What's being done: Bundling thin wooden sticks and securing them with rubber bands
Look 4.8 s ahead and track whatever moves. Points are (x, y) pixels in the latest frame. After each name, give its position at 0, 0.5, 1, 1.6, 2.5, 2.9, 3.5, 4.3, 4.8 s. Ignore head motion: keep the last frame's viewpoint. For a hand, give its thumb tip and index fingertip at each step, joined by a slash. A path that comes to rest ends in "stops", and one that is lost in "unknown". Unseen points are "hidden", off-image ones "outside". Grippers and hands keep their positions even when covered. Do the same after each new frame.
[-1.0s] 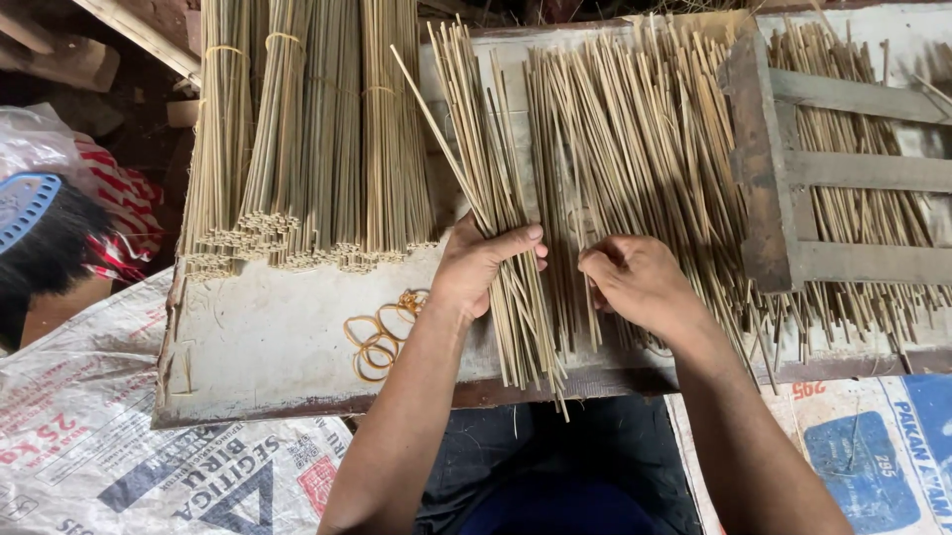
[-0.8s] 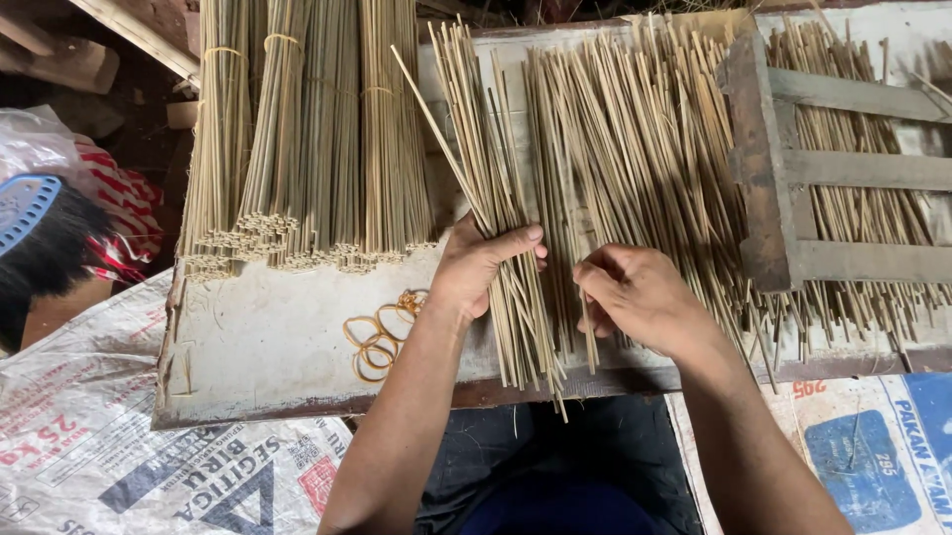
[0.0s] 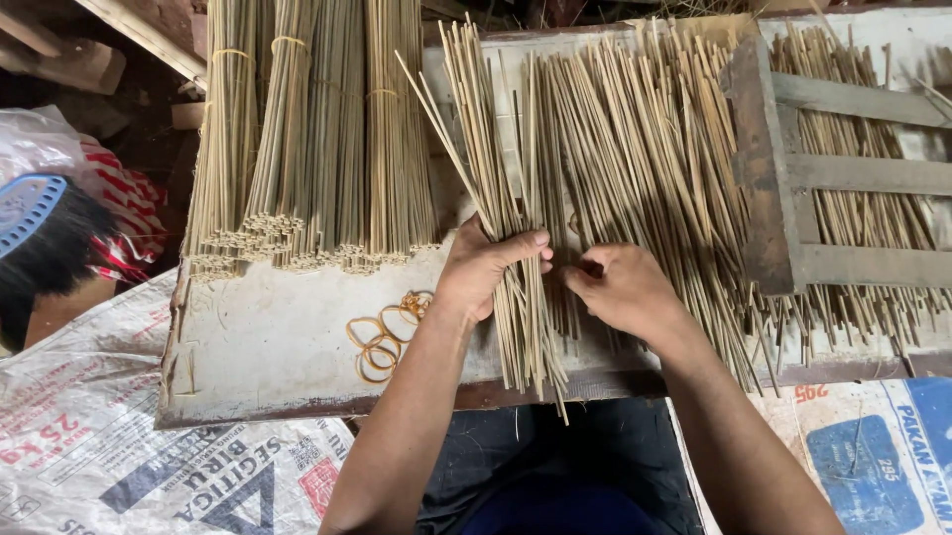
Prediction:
bundle of thin wooden sticks: (506, 223) (504, 224) (505, 222) (494, 219) (498, 218) (510, 209) (522, 139) (540, 194) (316, 395)
single thin wooden stick: hidden hidden hidden hidden (566, 169) (531, 155) hidden hidden hidden
left hand: (549, 241)/(530, 235) (550, 236)/(528, 228) (546, 238)/(526, 231) (534, 234)/(513, 225) (536, 234)/(516, 224) (566, 227)/(540, 210) (616, 246)/(588, 177) (617, 310)/(594, 280) (508, 382)/(481, 304)
right hand: (564, 281)/(573, 288) (563, 262)/(573, 281) (579, 264)/(579, 281) (570, 283)/(586, 294) (569, 265)/(565, 275) (554, 292)/(570, 274) (474, 335)/(495, 170) (456, 300)/(457, 262) (480, 287)/(498, 287)

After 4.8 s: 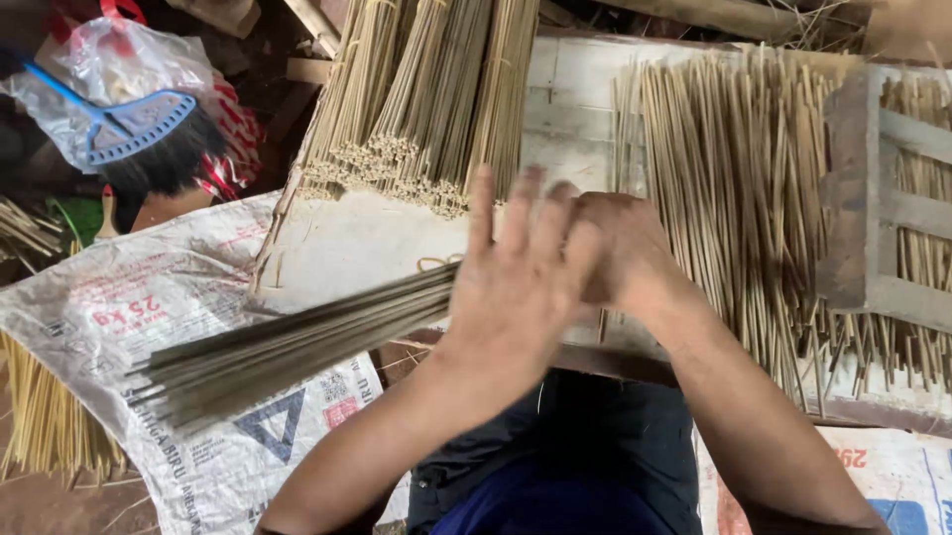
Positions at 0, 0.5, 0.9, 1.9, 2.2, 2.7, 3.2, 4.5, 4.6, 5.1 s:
bundle of thin wooden sticks: (390, 309) (443, 275) (460, 277) (513, 297) (518, 318) (547, 321) (522, 293) (581, 315) (546, 335) (548, 129)
orange rubber band: hidden (485, 263) (514, 253) (611, 221) (628, 246) (659, 292) (548, 252) (617, 279) (613, 259) (576, 288)
left hand: (578, 319)/(576, 238) (465, 293)/(457, 279) (490, 286)/(473, 284) (564, 320)/(553, 305) (552, 329)/(550, 319) (600, 337)/(560, 340) (577, 290)/(560, 254) (604, 346)/(575, 351) (531, 240)/(559, 310) (628, 107)/(598, 114)
right hand: (556, 248)/(572, 252) (490, 265)/(504, 243) (494, 271)/(501, 266) (630, 189)/(641, 226) (611, 261)/(565, 240) (679, 213)/(636, 216) (630, 226)/(640, 197) (670, 252)/(625, 173) (610, 270)/(627, 240) (525, 312)/(538, 304)

